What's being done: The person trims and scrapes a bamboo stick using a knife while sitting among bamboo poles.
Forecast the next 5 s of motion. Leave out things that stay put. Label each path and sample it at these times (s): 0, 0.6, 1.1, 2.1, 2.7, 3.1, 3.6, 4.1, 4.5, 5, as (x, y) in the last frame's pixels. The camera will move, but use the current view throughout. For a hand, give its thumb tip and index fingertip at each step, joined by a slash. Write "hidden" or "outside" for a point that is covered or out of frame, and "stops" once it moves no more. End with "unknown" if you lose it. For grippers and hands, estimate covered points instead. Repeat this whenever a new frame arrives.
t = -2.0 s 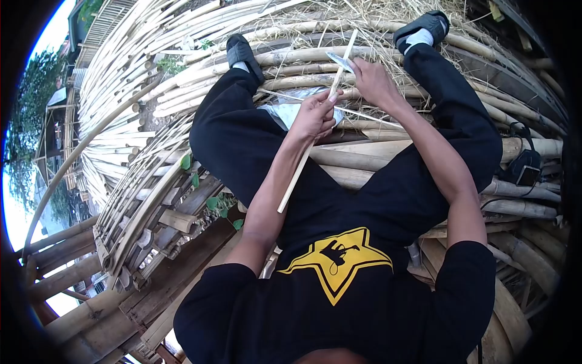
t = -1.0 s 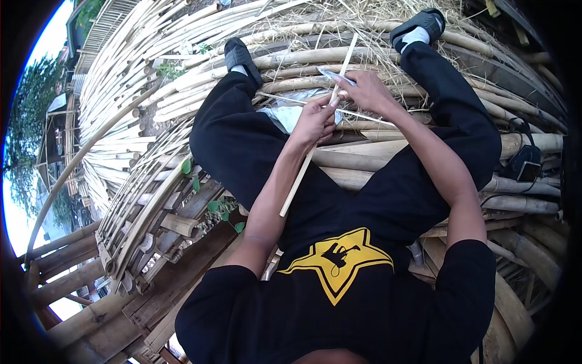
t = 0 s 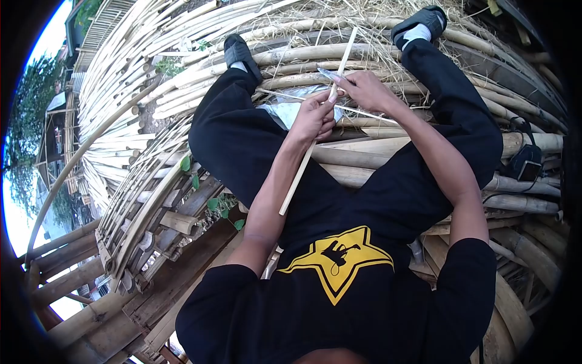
thin flat bamboo stick: (321, 120) (320, 119) (320, 121) (326, 111) (364, 103) (366, 95) (363, 93) (339, 94) (304, 100) (288, 121)
knife with black handle: (344, 82) (339, 79) (344, 84) (380, 64) (394, 61) (384, 53) (384, 46) (385, 39) (339, 60) (319, 88)
left hand: (334, 98)/(344, 94) (332, 94)/(342, 92) (334, 97)/(339, 100) (335, 89)/(341, 94) (367, 81)/(375, 94) (369, 74)/(377, 86) (369, 72)/(376, 82) (341, 62)/(356, 70) (316, 72)/(326, 76) (314, 86)/(311, 94)
right hand: (334, 79)/(348, 93) (333, 75)/(346, 89) (331, 84)/(345, 90) (362, 55)/(370, 66) (407, 31)/(394, 45) (374, 45)/(371, 53) (369, 37)/(371, 46) (384, 33)/(374, 36) (338, 64)/(346, 77) (324, 89)/(332, 98)

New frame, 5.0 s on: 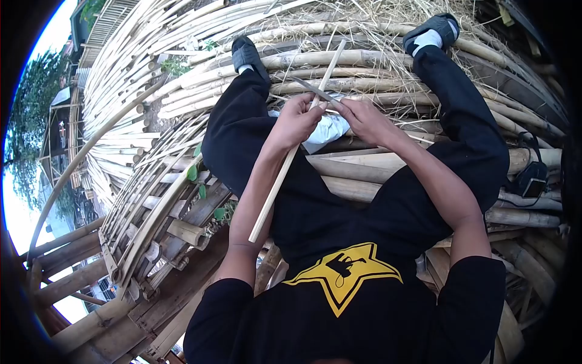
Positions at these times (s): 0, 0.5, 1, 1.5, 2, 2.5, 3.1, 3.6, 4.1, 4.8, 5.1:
thin flat bamboo stick: (300, 136) (306, 143) (311, 140) (321, 154) (314, 156) (300, 160) (309, 157) (305, 155) (305, 161) (305, 155) (321, 153)
knife with black handle: (332, 101) (336, 106) (373, 81) (352, 90) (342, 100) (407, 68) (348, 92) (359, 70) (343, 97) (338, 96) (345, 100)
left hand: (328, 101)/(325, 109) (325, 112)/(329, 115) (332, 111)/(339, 110) (342, 110)/(348, 112) (331, 110)/(334, 116) (317, 116)/(324, 112) (330, 108)/(337, 107) (324, 103)/(331, 103) (328, 110)/(330, 108) (324, 107)/(325, 113) (339, 114)/(339, 118)
right hand: (338, 104)/(345, 112) (337, 111)/(346, 117) (366, 65)/(364, 86) (347, 92)/(357, 105) (347, 103)/(356, 110) (398, 63)/(404, 77) (351, 92)/(364, 100) (359, 70)/(371, 86) (346, 100)/(359, 106) (338, 98)/(353, 108) (333, 107)/(341, 110)

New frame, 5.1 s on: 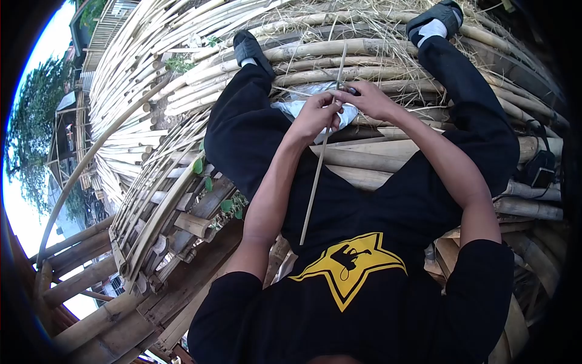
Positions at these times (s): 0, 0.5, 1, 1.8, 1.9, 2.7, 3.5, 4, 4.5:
thin flat bamboo stick: (325, 142) (336, 139) (335, 122) (322, 118) (320, 120) (319, 123) (320, 127) (315, 128) (320, 131)
knife with black handle: (346, 88) (362, 77) (380, 62) (344, 85) (344, 85) (344, 87) (342, 76) (343, 87) (359, 60)
left hand: (341, 102)/(342, 106) (352, 106)/(355, 102) (353, 104)/(356, 111) (334, 92)/(339, 100) (333, 94)/(335, 102) (332, 98)/(332, 103) (334, 86)/(335, 93) (327, 88)/(335, 93) (333, 94)/(338, 97)
right hand: (335, 95)/(344, 98) (342, 82)/(346, 88) (360, 57)/(366, 67) (347, 86)/(354, 93) (347, 86)/(356, 91) (347, 88)/(358, 94) (343, 78)/(355, 88) (348, 90)/(361, 97) (358, 61)/(364, 79)

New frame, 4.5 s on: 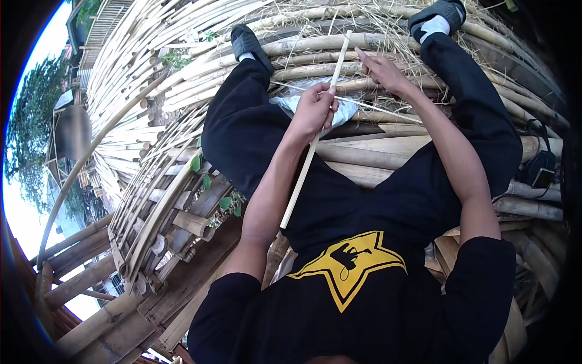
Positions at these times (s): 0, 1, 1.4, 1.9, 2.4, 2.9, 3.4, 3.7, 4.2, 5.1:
thin flat bamboo stick: (320, 127) (316, 140) (310, 142) (313, 140) (306, 143) (330, 138) (301, 76) (318, 3) (326, 6) (368, 1)
knife with black handle: (361, 55) (344, 87) (381, 56) (346, 84) (396, 45) (387, 47) (426, 31) (412, 48) (389, 59) (378, 45)
left hand: (335, 89)/(339, 92) (336, 88)/(337, 96) (331, 95)/(337, 94) (333, 88)/(339, 91) (327, 91)/(334, 95) (356, 91)/(363, 92) (307, 41)/(363, 34) (335, 30)/(346, 27) (361, 32)/(368, 38) (362, 46)/(361, 50)
right hand: (360, 56)/(365, 74) (350, 90)/(357, 98) (380, 56)/(391, 69) (349, 84)/(355, 92) (389, 41)/(396, 59) (370, 45)/(375, 54) (411, 21)/(410, 28) (401, 37)/(392, 37) (368, 65)/(371, 62) (382, 49)/(390, 59)

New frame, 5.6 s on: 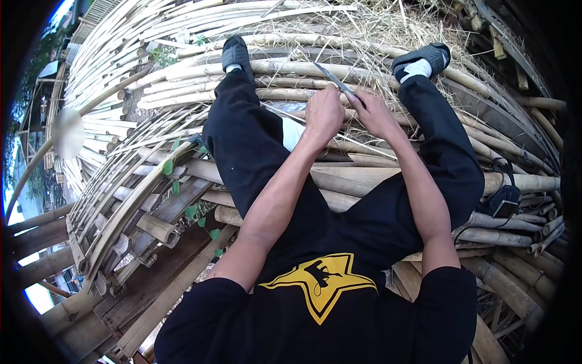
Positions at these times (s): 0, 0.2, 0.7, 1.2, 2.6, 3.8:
thin flat bamboo stick: (355, 59) (348, 70) (339, 81) (337, 91) stops
knife with black handle: (346, 90) (341, 94) (335, 101) (325, 115) (341, 106) (326, 120)
left hand: (337, 95)/(332, 97) (332, 97)/(329, 99) (316, 113)/(315, 116) (314, 116)/(309, 119) (313, 121)/(308, 128) (310, 123)/(306, 127)
right hand: (351, 96)/(358, 103) (345, 100)/(351, 108) (339, 104)/(345, 112) (326, 114)/(334, 127) (340, 106)/(347, 119) (327, 124)/(333, 129)

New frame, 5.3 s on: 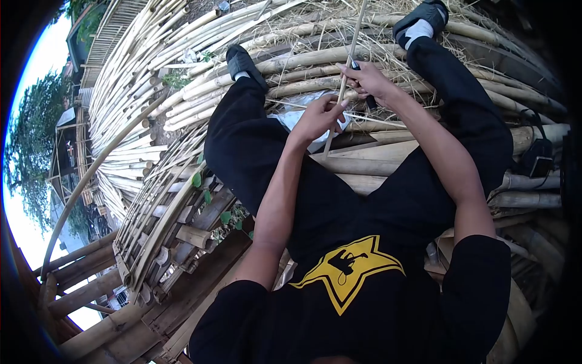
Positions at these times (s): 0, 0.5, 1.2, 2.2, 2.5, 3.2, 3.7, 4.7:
thin flat bamboo stick: (346, 73) (319, 71) (333, 70) (324, 81) (325, 83) (311, 85) (327, 102) (312, 95)
knife with black handle: (356, 66) (357, 78) (341, 87) (337, 83) (335, 84) (337, 84) (364, 57) (402, 29)
left hand: (348, 101)/(344, 109) (322, 86)/(329, 92) (327, 95)/(328, 101) (326, 88)/(332, 93) (327, 91)/(331, 98) (308, 91)/(319, 96) (324, 105)/(330, 112) (313, 103)/(317, 109)
right hand: (339, 66)/(344, 77) (354, 81)/(371, 88) (346, 87)/(357, 92) (340, 88)/(351, 94) (339, 85)/(352, 92) (335, 89)/(345, 88) (359, 56)/(369, 64) (396, 30)/(400, 46)

